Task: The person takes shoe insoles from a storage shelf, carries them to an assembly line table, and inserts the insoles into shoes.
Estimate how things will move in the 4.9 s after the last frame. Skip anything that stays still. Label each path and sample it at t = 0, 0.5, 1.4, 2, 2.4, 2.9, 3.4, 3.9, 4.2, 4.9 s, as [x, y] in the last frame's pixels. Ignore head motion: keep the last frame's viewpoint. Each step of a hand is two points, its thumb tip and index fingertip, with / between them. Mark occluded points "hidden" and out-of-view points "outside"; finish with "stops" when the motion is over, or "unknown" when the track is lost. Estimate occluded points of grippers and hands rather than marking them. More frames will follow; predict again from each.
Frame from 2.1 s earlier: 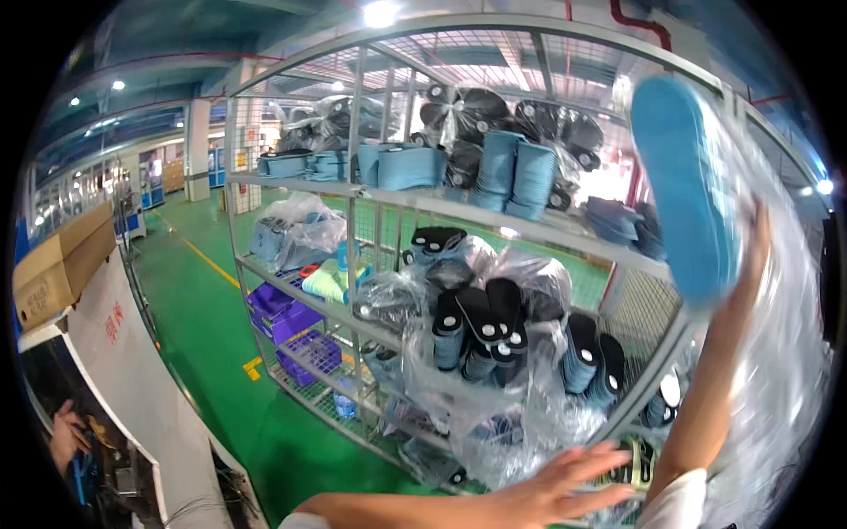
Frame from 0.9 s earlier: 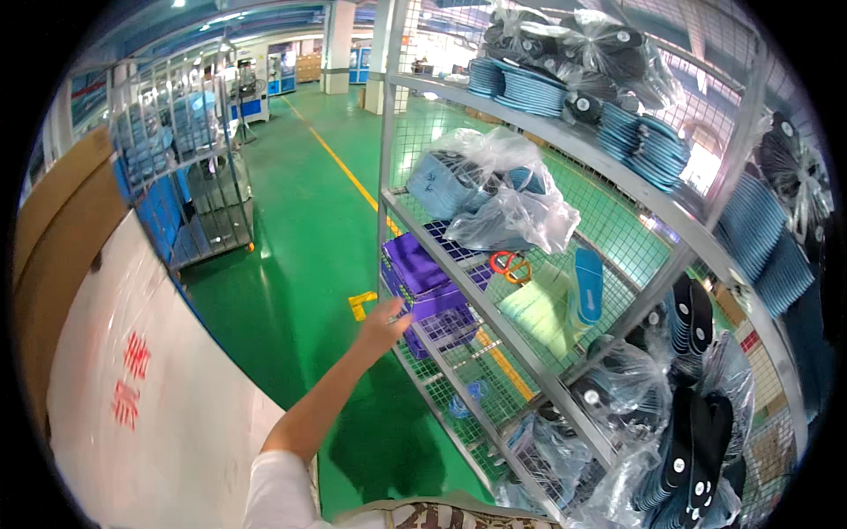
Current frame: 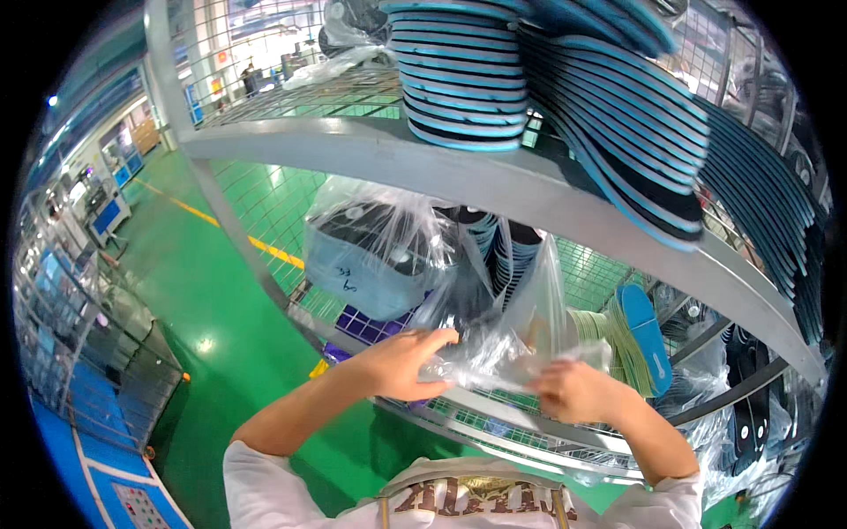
open clear plastic bag: [496, 317] [486, 347] [500, 338] [501, 346] [501, 346] [501, 346] [501, 346] [501, 346] [501, 346] [485, 349]
stack of black and blue insoles: [474, 233] [474, 233] [474, 233] [474, 233] [516, 282] [485, 288] [485, 287] [474, 284] [465, 295] [470, 278]
stack of black and blue insoles: [516, 258] [516, 258] [516, 258] [516, 258] [562, 285] [536, 298] [547, 280] [514, 278] [505, 294] [506, 283]
left hand: [452, 381]/[463, 342] [478, 319]/[459, 315] [458, 323]/[473, 281] [511, 229]/[486, 247] [534, 230]/[497, 227] [499, 227]/[478, 254] [498, 243]/[472, 257] [491, 247]/[478, 263] [491, 261]/[487, 278] [478, 259]/[488, 269]
right hand: [547, 404]/[530, 391] [532, 422]/[523, 418] [569, 245]/[563, 249] [541, 256]/[543, 280] [566, 234]/[544, 251] [552, 253]/[527, 266] [578, 228]/[558, 242] [568, 234]/[550, 249] [559, 251]/[543, 264] [548, 260]/[530, 269]

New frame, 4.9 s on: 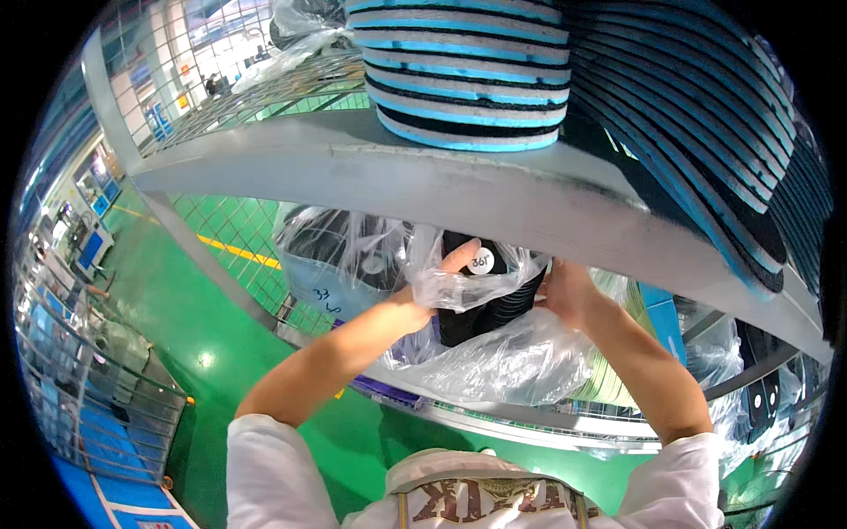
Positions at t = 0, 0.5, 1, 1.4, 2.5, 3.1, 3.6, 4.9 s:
open clear plastic bag: [490, 350] [491, 349] [504, 361] [556, 352] [568, 306] [568, 306] hidden hidden
stack of black and blue insoles: [470, 284] [476, 280] [467, 278] [425, 287] [242, 417] [687, 482] hidden hidden
stack of black and blue insoles: [519, 294] [543, 279] [545, 270] [587, 263] [701, 409] hidden hidden hidden
left hand: [472, 253]/[483, 261] [476, 241]/[487, 235] [451, 215]/[486, 214] [356, 286]/[418, 268] [284, 432]/[281, 381] [636, 494]/[629, 467] unknown
right hand: [547, 243]/[526, 252] [585, 233]/[538, 222] [600, 219]/[555, 213] [657, 225]/[613, 207] [757, 469]/[748, 430] unknown

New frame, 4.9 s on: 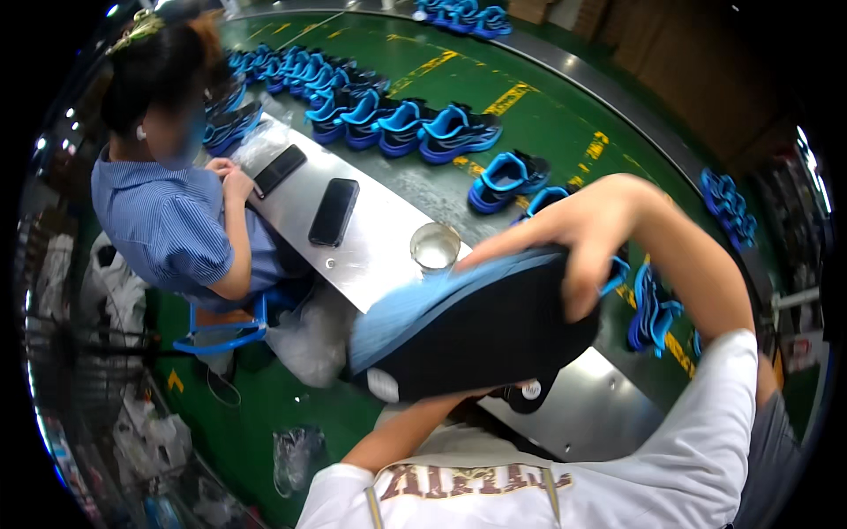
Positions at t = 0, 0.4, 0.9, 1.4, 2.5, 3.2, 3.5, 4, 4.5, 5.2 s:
stack of black and blue insoles: [470, 328] [472, 317] [467, 342] [455, 330] [475, 330] [512, 350] [493, 345] [488, 356] [507, 358] [524, 370]
stack of black and blue insoles: [527, 391] [538, 348] [543, 351] [533, 349] [526, 359] [548, 368] [546, 364] [539, 385] [530, 387] [546, 388]
left hand: [539, 382]/[526, 337] [533, 395]/[502, 347] [540, 402]/[519, 353] [545, 396]/[534, 362] [448, 339]/[452, 307] [507, 338]/[497, 344] [489, 289]/[491, 291] [515, 297]/[520, 298] [497, 313]/[514, 325] [510, 336]/[537, 360]
right hand: [582, 311]/[482, 273] [482, 306]/[445, 323] [484, 311]/[449, 335] [461, 310]/[444, 319] [583, 367]/[561, 356] [556, 382]/[563, 357] [575, 356]/[573, 337] [581, 357]/[567, 335] [591, 384]/[567, 372] [588, 389]/[551, 377]

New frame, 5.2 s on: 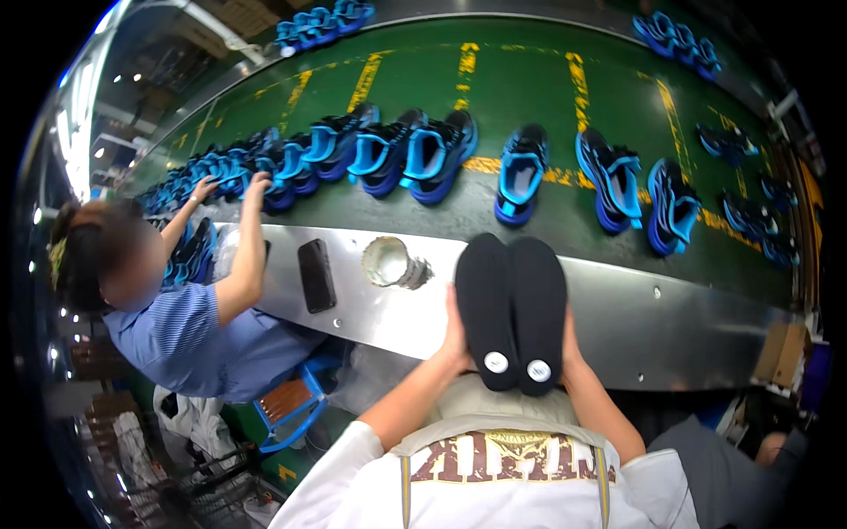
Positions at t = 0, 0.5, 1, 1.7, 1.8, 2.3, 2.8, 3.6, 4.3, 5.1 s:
stack of black and blue insoles: [487, 311] [610, 340] stops
stack of black and blue insoles: [537, 315] [599, 330] [599, 294] stops
black and blue sneaker: [294, 167] [294, 167] [294, 167] [496, 141] [497, 152] [500, 169] [493, 165] [495, 169] [501, 165] [484, 153]
black and blue sneaker: [341, 143] [341, 143] [341, 143] [538, 137] stops
black and blue sneaker: [390, 152] [390, 152] [390, 152] [586, 173] [589, 166] stops
black and blue sneaker: [441, 156] [441, 156] [441, 156] [622, 160] stops
black and blue sneaker: [521, 175] [521, 175] [521, 175] [655, 203] stops
black and blue sneaker: [609, 179] [609, 179] [609, 179] [684, 178] stops
black insole with blue underside: hidden hidden hidden hidden hidden [556, 215] [494, 151] [498, 163] [497, 154] [482, 142]
left hand: [451, 286]/[505, 292] [471, 314]/[486, 321] [399, 190]/[404, 147] [537, 189]/[541, 164] [512, 169]/[513, 141] [493, 129]/[489, 140] [490, 135]/[484, 154] [493, 143]/[483, 157] [489, 142]/[478, 129] [473, 149]/[468, 137]
right hand: [572, 296]/[535, 300] [645, 319]/[624, 309] [421, 213]/[447, 181] [614, 224]/[626, 188] [585, 288]/[601, 260] [566, 324]/[592, 297] [509, 183]/[512, 183] [513, 198]/[514, 196] [510, 205]/[525, 208] [494, 210]/[498, 205]

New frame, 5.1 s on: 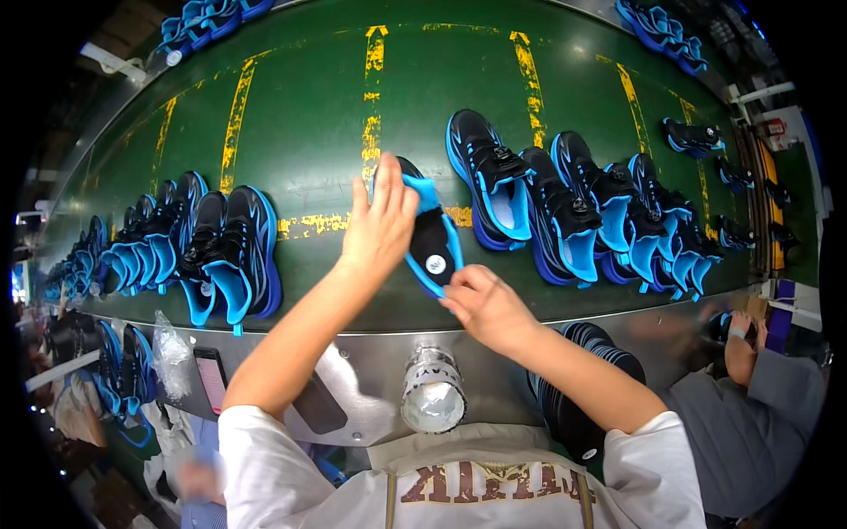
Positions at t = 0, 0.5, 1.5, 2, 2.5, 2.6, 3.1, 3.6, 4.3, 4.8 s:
black and blue sneaker: [488, 179] [488, 179] [479, 176] [487, 212] [488, 215] [488, 214] [484, 214] [489, 219] [493, 232] [472, 220]
black insole with blue underside: hidden [631, 403] [693, 326] [507, 224] [508, 227] [504, 223] [500, 222] [499, 222] [524, 261] [487, 230]
left hand: [405, 211]/[396, 197] [375, 200]/[375, 199] [512, 191]/[505, 138] [499, 182]/[477, 200] [493, 187]/[472, 203] [496, 187]/[474, 203] [491, 191]/[475, 202] [486, 188]/[472, 175] [501, 241]/[497, 228] [450, 172]/[443, 168]
right hand: [450, 307]/[454, 299] [630, 380]/[647, 352] [684, 351]/[684, 337] [517, 248]/[517, 243] [520, 257]/[519, 252] [513, 243]/[512, 239] [505, 246]/[502, 236] [512, 255]/[510, 248] [550, 325]/[541, 304] [632, 407]/[658, 374]

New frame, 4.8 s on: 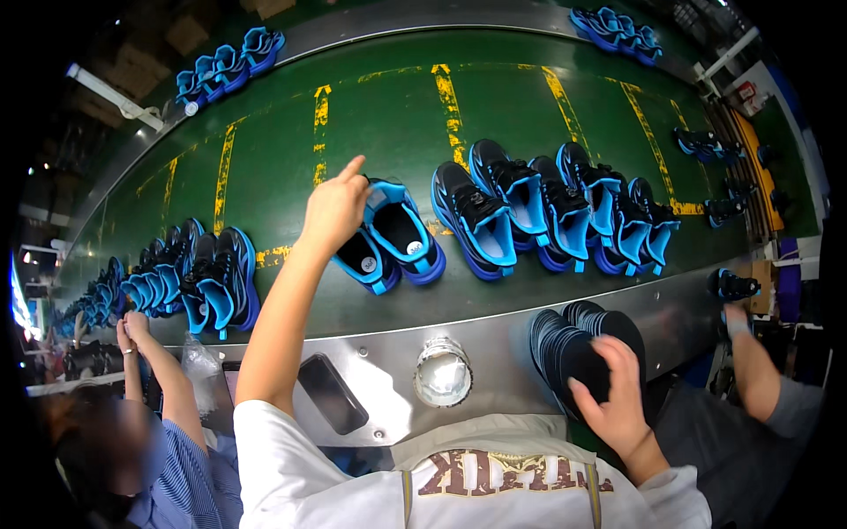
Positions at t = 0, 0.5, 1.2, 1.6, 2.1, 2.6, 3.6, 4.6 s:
black and blue sneaker: [472, 221] [480, 220] [485, 237] [483, 235] [483, 238] [483, 237] [482, 235] [485, 243]
black and blue sneaker: [559, 217] [559, 217] [559, 217] [559, 217] [559, 217] [559, 217] [559, 217] [564, 235]
black insole with blue underside: [585, 370] [621, 367] [531, 245] [498, 240] [497, 245] [493, 241] [499, 246] [500, 261]
left hand: [364, 192]/[360, 190] [479, 220]/[458, 216] [475, 203]/[471, 224] [485, 205]/[476, 228] [482, 208]/[477, 229] [482, 211]/[478, 225] [489, 217]/[484, 205] [535, 366]/[534, 362]
right hand: [571, 389]/[591, 348] [617, 416]/[635, 398] [558, 286]/[560, 275] [512, 263]/[513, 259] [512, 272]/[517, 267] [502, 266]/[499, 262] [516, 290]/[518, 276] [578, 284]/[586, 262]

